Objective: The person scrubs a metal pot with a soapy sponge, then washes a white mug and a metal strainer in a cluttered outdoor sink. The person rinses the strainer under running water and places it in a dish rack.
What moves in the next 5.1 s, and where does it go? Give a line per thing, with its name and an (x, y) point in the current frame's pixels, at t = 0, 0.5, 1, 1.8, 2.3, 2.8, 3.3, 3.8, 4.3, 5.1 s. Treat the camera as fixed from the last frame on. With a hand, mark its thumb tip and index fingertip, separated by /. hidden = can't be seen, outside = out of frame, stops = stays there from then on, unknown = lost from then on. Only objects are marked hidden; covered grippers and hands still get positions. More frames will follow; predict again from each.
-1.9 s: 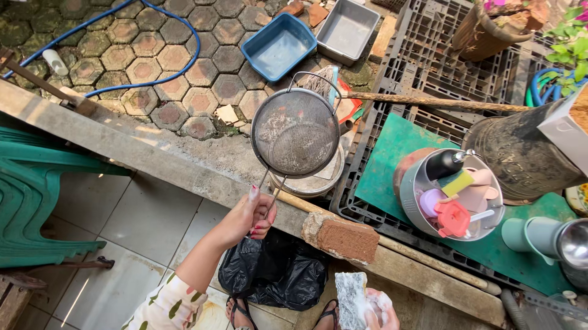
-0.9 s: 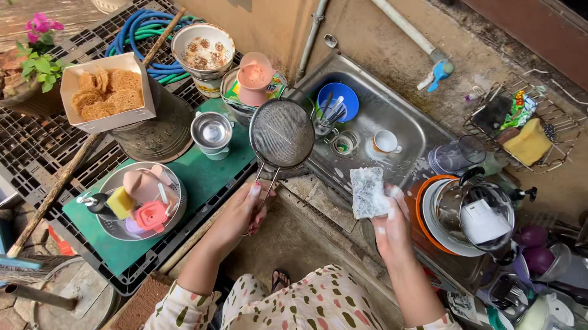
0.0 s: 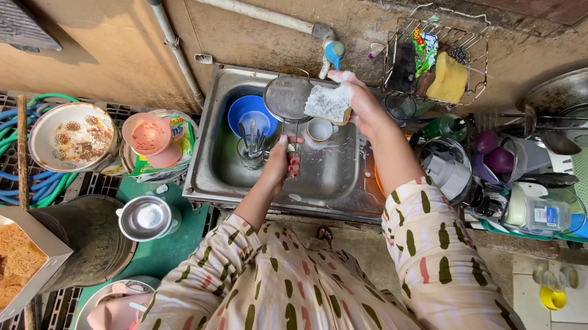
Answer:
metal mesh strainer: (290, 100) (286, 92) (293, 94) (296, 101) (304, 112) (298, 116) (324, 128) (336, 125) (336, 135) (338, 135)
yellow sponge with grey scouring side: (328, 104) (326, 105) (347, 103) (349, 100) (335, 117) (324, 124) (522, 147) (471, 159) (452, 143) (463, 148)
blue tap handle: (334, 54) (325, 48) (333, 46) (337, 48) (328, 59) (323, 60) stops
left hand: (283, 135)/(301, 144) (281, 126)/(299, 136) (286, 127)/(302, 139) (289, 132)/(304, 144) (289, 145)/(298, 159) (279, 157)/(274, 168) (295, 171)/(287, 169) (314, 186)/(310, 181) (322, 198)/(314, 189) (339, 196)/(347, 192)
right hand: (340, 78)/(331, 69) (332, 90)/(326, 81) (347, 86)/(349, 74) (351, 82)/(356, 68) (335, 105)/(346, 79) (335, 119)/(331, 96) (552, 150)/(518, 134) (474, 157)/(468, 153) (463, 121)/(458, 125) (465, 130)/(469, 135)

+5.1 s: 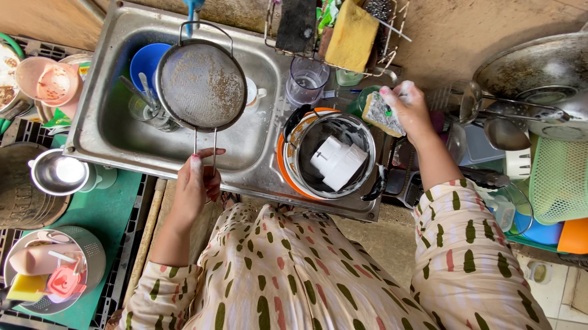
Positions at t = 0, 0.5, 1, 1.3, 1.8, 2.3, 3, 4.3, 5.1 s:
metal mesh strainer: (200, 87) (165, 81) (162, 80) (163, 85) (177, 71) (186, 87) (182, 77) (167, 70) (192, 88)
yellow sponge with grey scouring side: (383, 114) (405, 122) (149, 52) (149, 57) (152, 80) (165, 57) (157, 94) (173, 91) (213, 78)
left hand: (196, 154)/(223, 153) (159, 155)/(175, 171) (130, 141)/(146, 133) (132, 139)/(147, 136) (140, 133)/(159, 130) (155, 139)/(166, 134) (151, 138)/(171, 141) (138, 123)/(176, 133) (163, 142)/(171, 162)
right hand: (383, 91)/(392, 98) (409, 101)/(410, 110) (150, 65)/(145, 46) (159, 73)/(153, 56) (163, 89)/(156, 76) (166, 85)/(158, 75) (166, 94)/(162, 94) (186, 100)/(176, 92) (219, 84)/(212, 67)

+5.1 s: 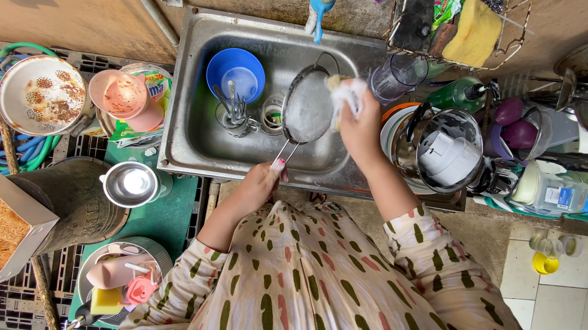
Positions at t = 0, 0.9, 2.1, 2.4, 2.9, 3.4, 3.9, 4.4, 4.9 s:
metal mesh strainer: (309, 105) (320, 100) (312, 105) (306, 109) (295, 110) (293, 99) (291, 95) (294, 111) (302, 116)
yellow sponge with grey scouring side: (338, 96) (304, 122) (364, 104) (329, 130) (295, 127) (290, 122) (283, 127) (312, 124) (334, 98)
left hand: (282, 163)/(284, 182) (282, 168)/(274, 160) (294, 171)/(284, 156) (289, 159)/(282, 159) (295, 167)/(288, 168) (296, 159)/(289, 158) (291, 159)/(286, 153) (295, 163)/(288, 162) (295, 171)/(288, 168)
right hand: (342, 103)/(341, 85) (309, 141)/(306, 134) (363, 105)/(364, 94) (336, 126)/(336, 114) (303, 133)/(302, 131) (294, 140)/(293, 135) (289, 142)/(289, 135) (318, 126)/(317, 118) (341, 103)/(338, 87)

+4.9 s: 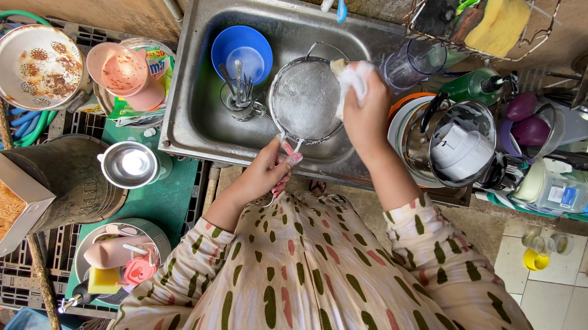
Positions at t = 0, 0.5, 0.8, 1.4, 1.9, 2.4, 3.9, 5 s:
metal mesh strainer: (307, 100) (311, 107) (312, 125) (310, 119) (280, 96) (291, 105) (239, 87) (210, 91)
yellow sponge with grey scouring side: (341, 82) (313, 102) (313, 95) (318, 84) (348, 88) (328, 72) (359, 29) (298, 59)
blue tap handle: (342, 10) (342, 10) (342, 10) (342, 10) (342, 10) (342, 10) outside outside
left hand: (298, 158)/(290, 155) (298, 165)/(291, 157) (296, 167)/(288, 153) (292, 164)/(285, 151) (277, 157)/(274, 150) (280, 167)/(272, 162) (246, 146)/(236, 145) (218, 147)/(211, 145)
right hand: (349, 88)/(346, 71) (325, 121)/(318, 109) (325, 110)/(319, 100) (324, 106)/(319, 97) (364, 82)/(357, 67) (336, 85)/(337, 73) (375, 16)/(373, 2) (301, 39)/(299, 47)

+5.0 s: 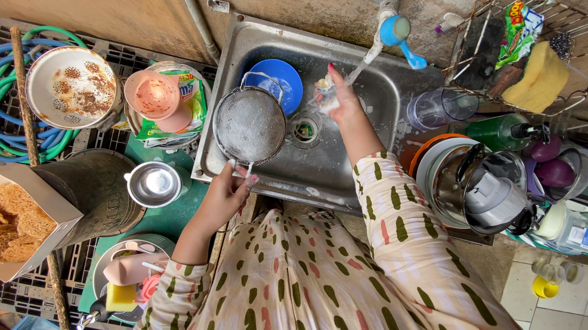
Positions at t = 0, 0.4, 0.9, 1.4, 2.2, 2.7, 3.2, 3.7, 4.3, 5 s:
metal mesh strainer: (249, 126) (252, 127) (253, 128) (255, 129) (264, 125) (293, 125) (359, 138) (371, 142) (373, 156) (376, 164)
yellow sponge with grey scouring side: (325, 89) (328, 99) (329, 101) (336, 109) (360, 120) (390, 134) (529, 74) stops
left hand: (254, 181)/(246, 178) (254, 181)/(246, 177) (255, 182)/(247, 179) (255, 183)/(246, 180) (261, 178)/(251, 176) (277, 178)/(272, 173) (344, 193)/(337, 185) (373, 199)/(363, 192) (380, 214)/(369, 208) (377, 221)/(372, 217)
right hand: (331, 71)/(327, 77) (330, 76)/(328, 82) (340, 74)/(329, 83) (338, 84)/(334, 87) (355, 87)/(375, 63) (367, 137)/(394, 120) (578, 45)/(554, 44) outside/(586, 115) (512, 124)/(504, 114) (523, 119)/(512, 109)

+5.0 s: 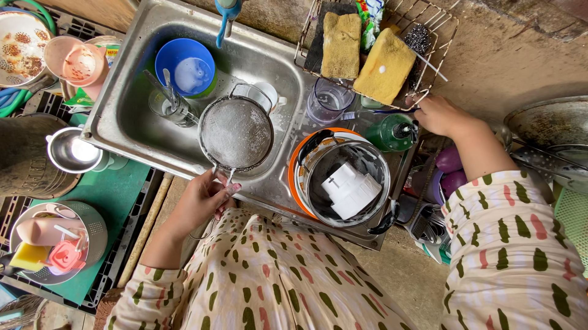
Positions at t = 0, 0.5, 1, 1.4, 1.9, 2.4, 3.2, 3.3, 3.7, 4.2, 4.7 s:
metal mesh strainer: (236, 134) (215, 129) (200, 121) (200, 116) (212, 124) (226, 136) (233, 145) (232, 147) (232, 150) (220, 142) (196, 117)
dark blue toothbrush: (386, 112) (418, 109) (385, 111) (355, 112) hidden hidden hidden hidden (340, 122) (347, 123) (284, 118)
left hand: (232, 189)/(230, 186) (209, 186)/(204, 184) (191, 168)/(186, 166) (182, 160)/(178, 157) (206, 170)/(201, 169) (225, 182)/(220, 181) (233, 191)/(230, 189) (233, 194)/(228, 192) (233, 201)/(227, 199) (217, 193)/(221, 187) (189, 165)/(193, 163)
right hand: (417, 114)/(410, 104) (450, 115)/(455, 107) (472, 164)/(464, 164) (408, 143)/(408, 140) (360, 121)/(352, 119) (354, 131)/(342, 134) (348, 133)/(352, 133) (352, 130)/(351, 127) (357, 127)/(351, 117) (350, 131)/(345, 128) (314, 127)/(300, 114)

